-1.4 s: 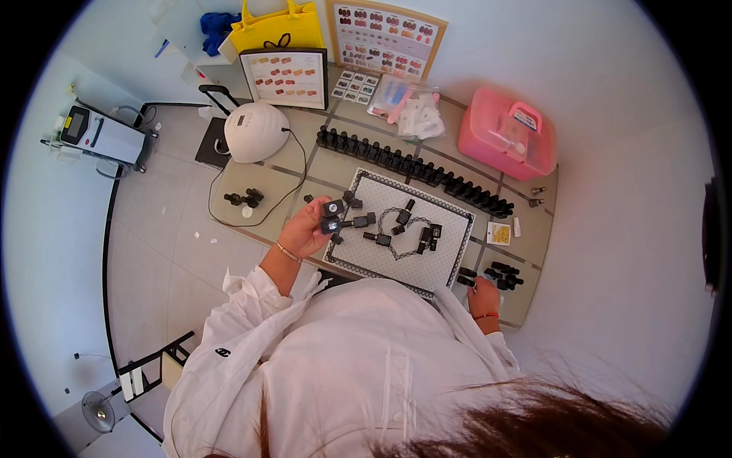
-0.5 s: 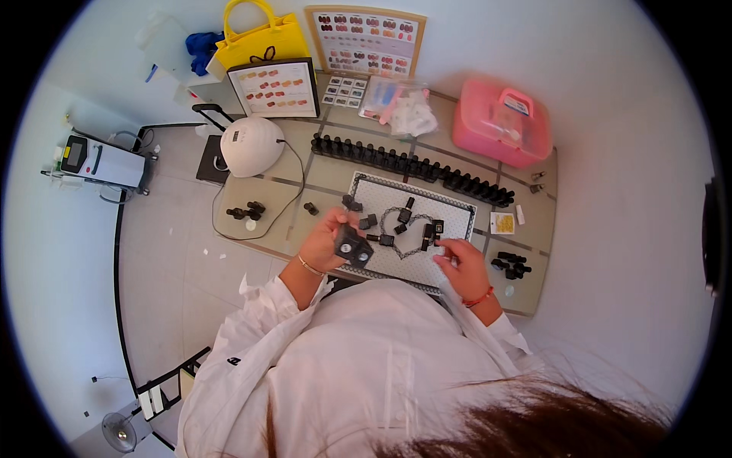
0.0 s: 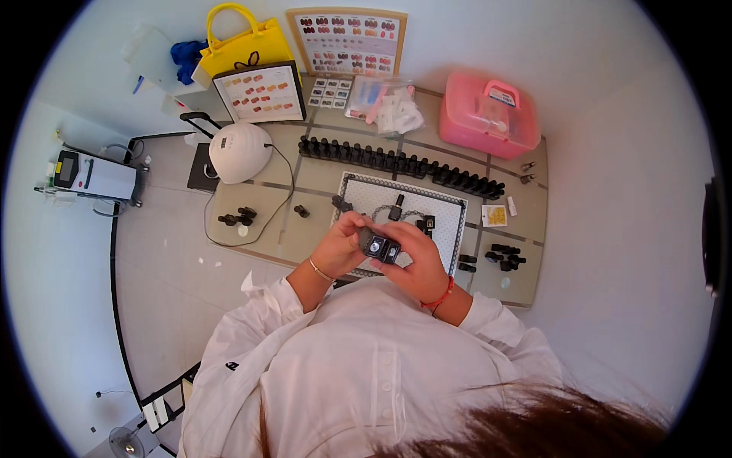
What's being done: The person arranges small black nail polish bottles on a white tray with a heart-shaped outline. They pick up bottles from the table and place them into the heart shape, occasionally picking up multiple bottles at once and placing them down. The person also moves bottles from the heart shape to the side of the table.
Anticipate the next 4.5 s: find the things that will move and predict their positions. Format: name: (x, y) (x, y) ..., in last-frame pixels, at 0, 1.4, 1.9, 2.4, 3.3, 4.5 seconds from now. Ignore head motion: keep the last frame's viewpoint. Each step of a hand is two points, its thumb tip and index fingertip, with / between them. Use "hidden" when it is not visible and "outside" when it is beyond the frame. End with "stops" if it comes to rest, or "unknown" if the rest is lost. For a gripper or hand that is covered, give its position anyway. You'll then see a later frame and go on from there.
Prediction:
pair of black nail polish bottles: (380, 246) hidden (466, 245) stops
black nail polish bottle: (419, 232) (419, 232) (416, 231) (396, 243) (333, 242) (354, 244)
black nail polish bottle: (429, 224) (429, 224) (429, 224) (427, 225) (451, 233) (440, 248)
left hand: (355, 232)/(361, 221) (470, 257)/(470, 248) (409, 254)/(412, 247) (378, 226)/(377, 232) (319, 211)/(331, 229) (341, 218)/(350, 234)
right hand: (375, 266)/(379, 228) (484, 285)/(487, 276) (455, 275)/(454, 266) (424, 253)/(423, 242) (450, 216)/(442, 227) (447, 218)/(446, 234)

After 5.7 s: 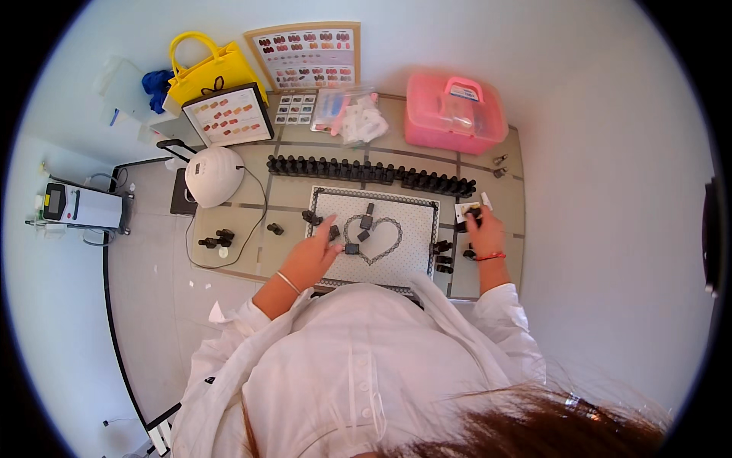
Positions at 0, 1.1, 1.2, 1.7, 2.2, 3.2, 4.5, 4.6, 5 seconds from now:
black nail polish bottle: (467, 224) (479, 234) stops
black nail polish bottle: (475, 215) (485, 223) stops
black nail polish bottle: (351, 248) (351, 248) (351, 248) (351, 249) (347, 255) (358, 268) (414, 236) (418, 233) (472, 233)
black nail polish bottle: (364, 235) (364, 235) (364, 235) (364, 235) (363, 236) (413, 246) (392, 251) stops
left hand: (340, 249)/(334, 218) (313, 256)/(310, 244) (315, 255)/(312, 244) (337, 260)/(341, 249) (337, 264)/(342, 257) (347, 270)/(357, 263) (375, 248)/(368, 242) (358, 245)/(352, 241) (299, 256)/(293, 250)
right hand: (469, 217)/(477, 213) (483, 225)/(490, 219) (483, 226)/(489, 219) (485, 216)/(498, 208) (373, 244)/(367, 231) (405, 233)/(403, 246) (394, 249)/(398, 243) (421, 236)/(428, 231) (477, 233)/(478, 226)

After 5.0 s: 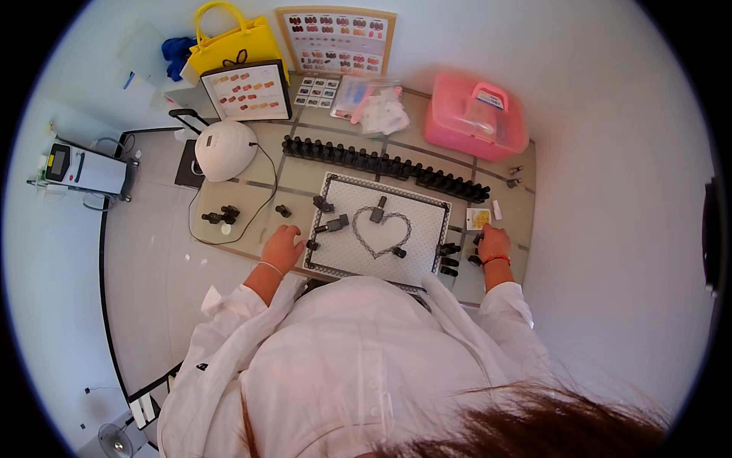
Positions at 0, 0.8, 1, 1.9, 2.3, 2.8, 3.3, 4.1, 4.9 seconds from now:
black nail polish bottle: (478, 238) hidden hidden (391, 221) (415, 227) (452, 223) (507, 227) (497, 242) hidden
black nail polish bottle: (312, 245) (318, 247) (317, 249) (320, 259) (335, 256) (328, 250) (317, 253) (314, 245) hidden
left hand: (303, 242)/(298, 235) (317, 236)/(325, 240) (315, 240)/(323, 243) (314, 239)/(311, 258) (329, 232)/(325, 251) (330, 251)/(319, 248) (319, 252)/(309, 248) (314, 251)/(309, 247) (320, 229)/(321, 225)
right hand: (483, 238)/(485, 231) (429, 221)/(429, 210) (380, 228)/(374, 212) (397, 206)/(393, 216) (416, 212)/(410, 226) (448, 224)/(455, 221) (519, 227)/(522, 229) (502, 241)/(507, 242) (467, 231)/(468, 224)

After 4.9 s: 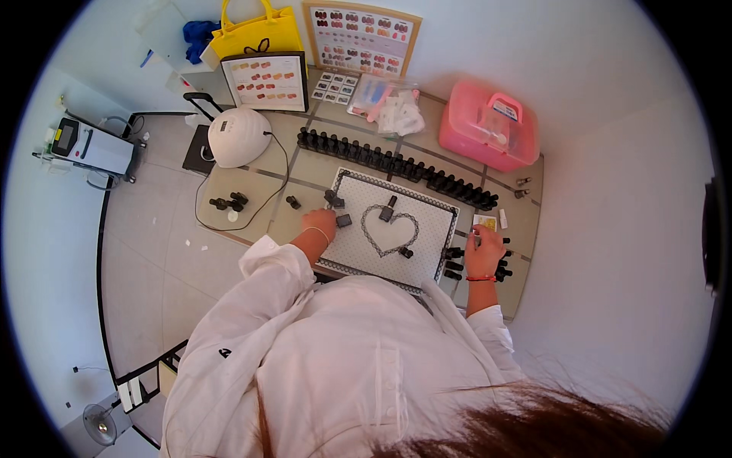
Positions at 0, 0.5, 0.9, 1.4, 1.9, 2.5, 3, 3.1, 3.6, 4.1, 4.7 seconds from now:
black nail polish bottle: hidden hidden hidden hidden (321, 238) (321, 238) (326, 237) (327, 229) (324, 231) (312, 248) (266, 249)
black nail polish bottle: (342, 221) (349, 230) (343, 233) (359, 241) (382, 257) (487, 282) (485, 277) (485, 277) (486, 273) hidden hidden
left hand: (328, 223)/(329, 220) (339, 234)/(345, 224) (335, 236)/(341, 225) (348, 249)/(349, 239) (379, 263)/(378, 253) (323, 243)/(315, 225) (319, 224)/(318, 229) (316, 218)/(317, 227) (313, 218)/(315, 227) (305, 234)/(301, 238) (260, 237)/(258, 241)
right hand: (474, 237)/(476, 230) (459, 243)/(460, 236) (447, 242)/(448, 236) (415, 248)/(417, 239) (382, 269)/(383, 258) (483, 281)/(491, 281) (487, 280)/(492, 278) (487, 279)/(493, 278) (492, 270)/(500, 267) (351, 218)/(348, 198) (345, 199)/(345, 193)

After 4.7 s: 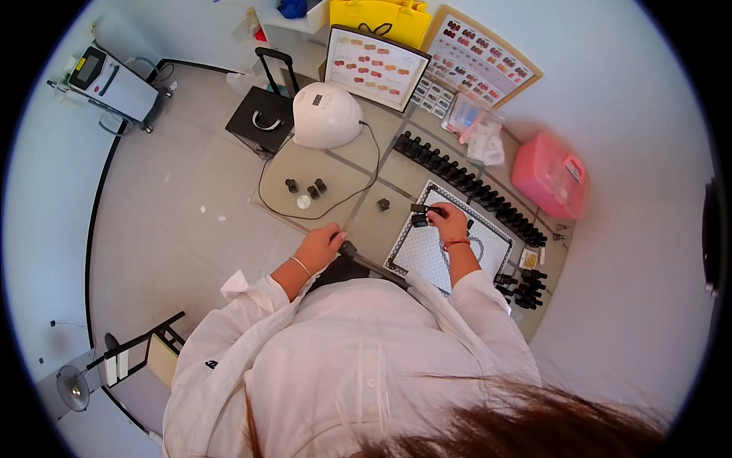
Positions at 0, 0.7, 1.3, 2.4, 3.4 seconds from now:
black nail polish bottle: (348, 248) (368, 238) (404, 249) (469, 277) (469, 277)
pair of black nail polish bottles: (420, 214) (484, 271) (523, 291) (529, 291) (516, 292)
left hand: (345, 235)/(338, 237) (365, 240)/(363, 235) (399, 249)/(399, 246) outside outside
right hand: (432, 213)/(432, 207) (495, 269)/(490, 254) (528, 292)/(532, 279) (538, 288)/(533, 281) (527, 280)/(520, 286)

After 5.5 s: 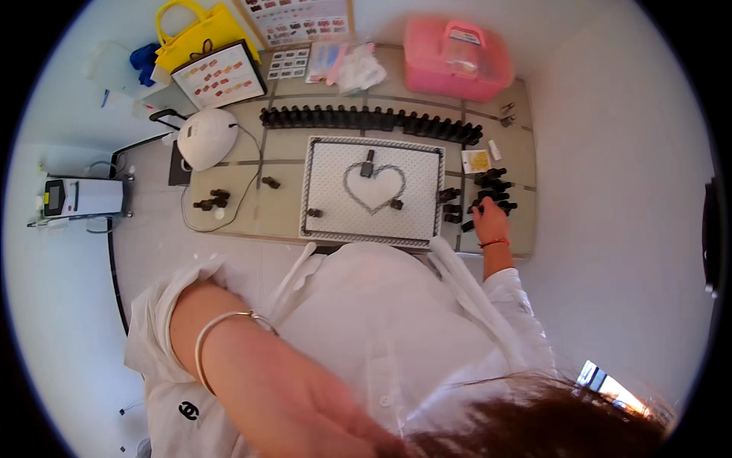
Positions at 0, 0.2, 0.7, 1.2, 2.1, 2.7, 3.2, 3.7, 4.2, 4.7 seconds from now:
pair of black nail polish bottles: (471, 216) (468, 215) (462, 204) hidden hidden hidden hidden hidden hidden hidden
black nail polish bottle: hidden hidden hidden (471, 210) (410, 210) hidden hidden hidden (412, 195) (412, 195)
black nail polish bottle: (367, 166) (367, 166) (367, 166) (367, 166) (367, 166) (367, 166) (368, 170) (374, 162) (437, 177) (523, 222)
left hand: (390, 392)/(399, 376) (362, 347)/(366, 328) (303, 238)/(313, 230) (303, 235)/(313, 229) (316, 226)/(311, 210) (309, 206)/(310, 216) (306, 215)/(308, 222) (318, 211)/(315, 211) (317, 215)/(319, 200) (290, 219)/(288, 210)
right hand: (473, 208)/(482, 207) (470, 207)/(479, 205) (462, 203)/(466, 198) (475, 203)/(481, 193) (420, 202)/(425, 206) (406, 188)/(401, 178) (374, 173)/(364, 169) (388, 157)/(378, 154) (443, 178)/(443, 163) (516, 224)/(523, 218)

